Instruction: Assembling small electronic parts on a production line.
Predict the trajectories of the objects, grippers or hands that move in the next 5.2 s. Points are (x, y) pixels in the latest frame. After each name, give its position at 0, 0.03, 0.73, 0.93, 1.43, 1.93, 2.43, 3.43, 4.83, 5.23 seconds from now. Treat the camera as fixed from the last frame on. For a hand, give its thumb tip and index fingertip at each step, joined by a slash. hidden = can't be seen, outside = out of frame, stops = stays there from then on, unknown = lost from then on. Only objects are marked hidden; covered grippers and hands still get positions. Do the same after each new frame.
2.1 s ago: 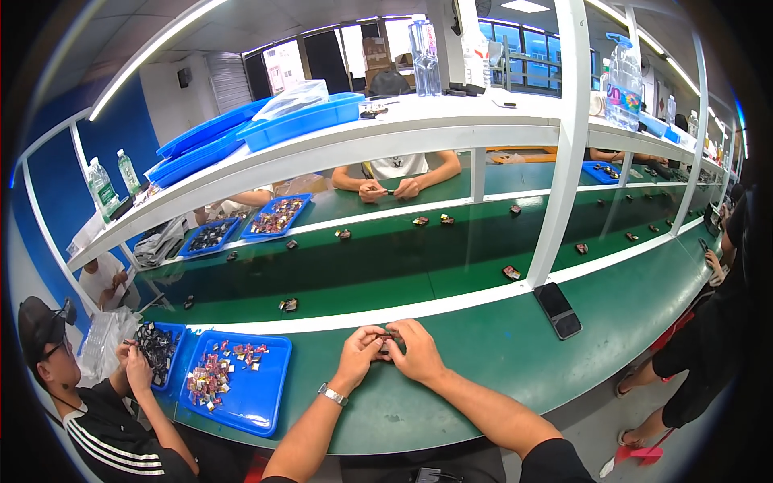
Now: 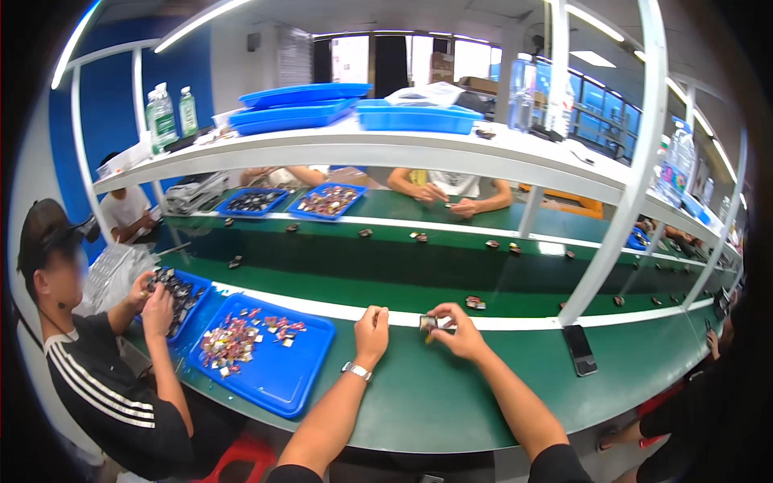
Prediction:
small black electronic assembly: (437, 324) (440, 330) (442, 347) stops
left hand: (385, 311)/(386, 318) (390, 313)/(391, 320) (422, 345)/(430, 334) (423, 349)/(430, 338) (424, 354)/(431, 339) (424, 350)/(431, 339) stops
right hand: (429, 331)/(433, 311) (437, 340)/(438, 318) (442, 352)/(439, 345) (435, 354)/(436, 349) (431, 352)/(431, 348) (433, 353)/(432, 349) (428, 354)/(426, 348) (427, 353)/(423, 345) (430, 347)/(432, 342) (430, 347)/(433, 344)

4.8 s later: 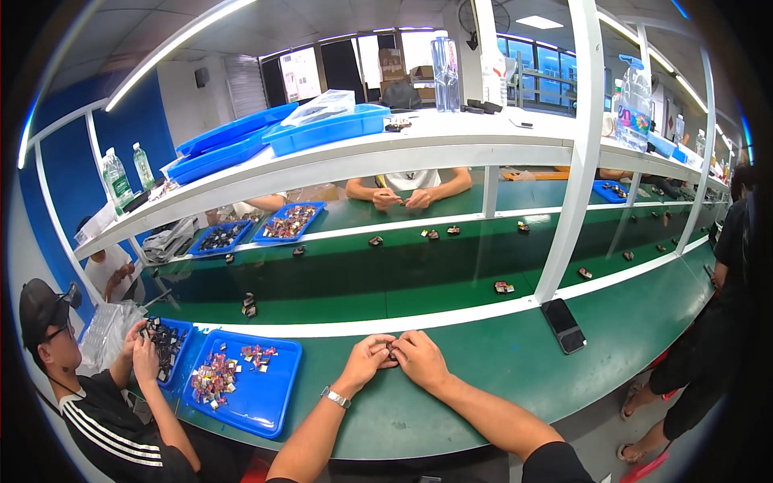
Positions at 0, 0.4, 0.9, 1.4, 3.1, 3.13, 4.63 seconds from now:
small black electronic assembly: (391, 353) (392, 353) (388, 353) (386, 353) (476, 292) stops
small black electronic assembly: (250, 310) (250, 310) (250, 310) (250, 310) (250, 310) (250, 310) (393, 359)
left hand: (387, 350)/(394, 341) (387, 351)/(394, 342) (386, 350)/(394, 342) (385, 351)/(391, 340) (389, 343)/(384, 352) (388, 344)/(383, 354) (384, 346)/(393, 339)
right hand: (395, 351)/(395, 346) (395, 351)/(396, 347) (395, 352)/(397, 346) (397, 353)/(395, 348) (292, 320)/(305, 297) (291, 320)/(305, 298) (404, 359)/(392, 346)

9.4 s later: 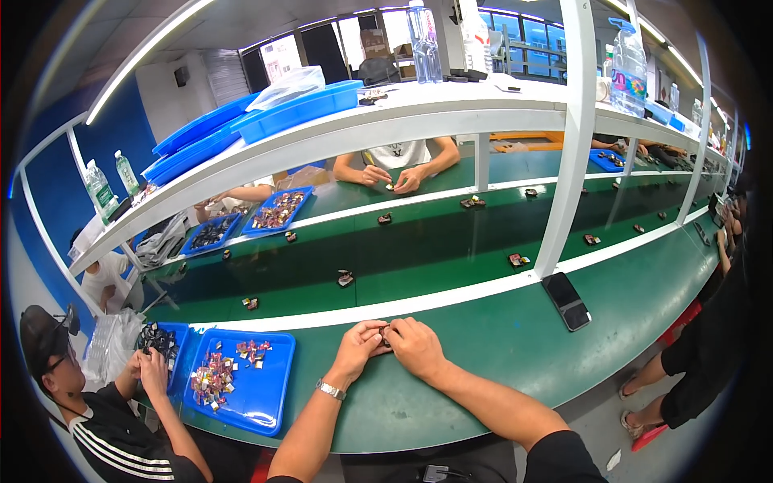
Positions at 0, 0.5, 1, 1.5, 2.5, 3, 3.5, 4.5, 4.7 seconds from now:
small black electronic assembly: (385, 337) (384, 332) (419, 274) (446, 271) stops
small black electronic assembly: (345, 279) (345, 279) (345, 279) (340, 281) (347, 348) (363, 350) (366, 341) (373, 341) (376, 342)
left hand: (380, 335)/(384, 324) (381, 329)/(383, 318) (355, 318)/(355, 318) (358, 320)/(359, 321) (361, 324)/(362, 323) (375, 333)/(375, 331) (378, 332)/(384, 321) stops
right hand: (390, 337)/(390, 333) (388, 341)/(387, 324) (411, 282)/(420, 261) (367, 282)/(383, 262) (390, 349)/(388, 312) (394, 347)/(381, 319) (394, 341)/(388, 333) (390, 342)/(389, 338) (387, 341)/(385, 336)

